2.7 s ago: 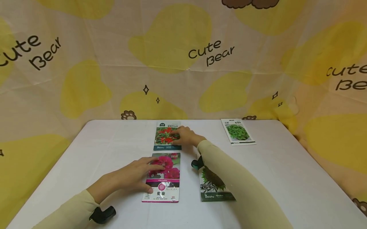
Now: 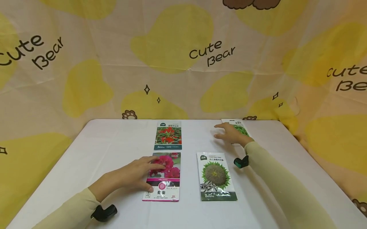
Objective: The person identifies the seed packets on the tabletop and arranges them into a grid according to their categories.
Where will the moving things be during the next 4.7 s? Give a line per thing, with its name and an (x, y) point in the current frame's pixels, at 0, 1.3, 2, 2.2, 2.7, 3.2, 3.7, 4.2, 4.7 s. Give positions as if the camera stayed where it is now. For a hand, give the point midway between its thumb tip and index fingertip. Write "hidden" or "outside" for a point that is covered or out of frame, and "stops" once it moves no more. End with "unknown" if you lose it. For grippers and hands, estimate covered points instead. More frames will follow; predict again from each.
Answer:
right hand: (213, 131) (226, 129) (232, 130) (232, 131) (234, 131) (235, 133) (234, 133) stops

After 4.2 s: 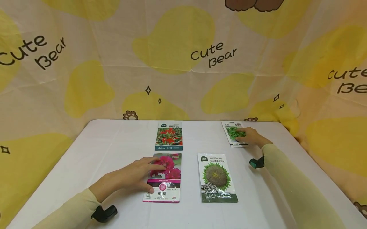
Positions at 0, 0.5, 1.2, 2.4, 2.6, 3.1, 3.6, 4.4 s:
white seed packet with green leafy herb picture: (237, 134) (236, 134) (229, 134) (219, 134) (218, 134) (213, 134) (211, 134) (208, 135)
right hand: (234, 134) (232, 135) (226, 136) (216, 136) (215, 136) (210, 137) (208, 137) (205, 137)

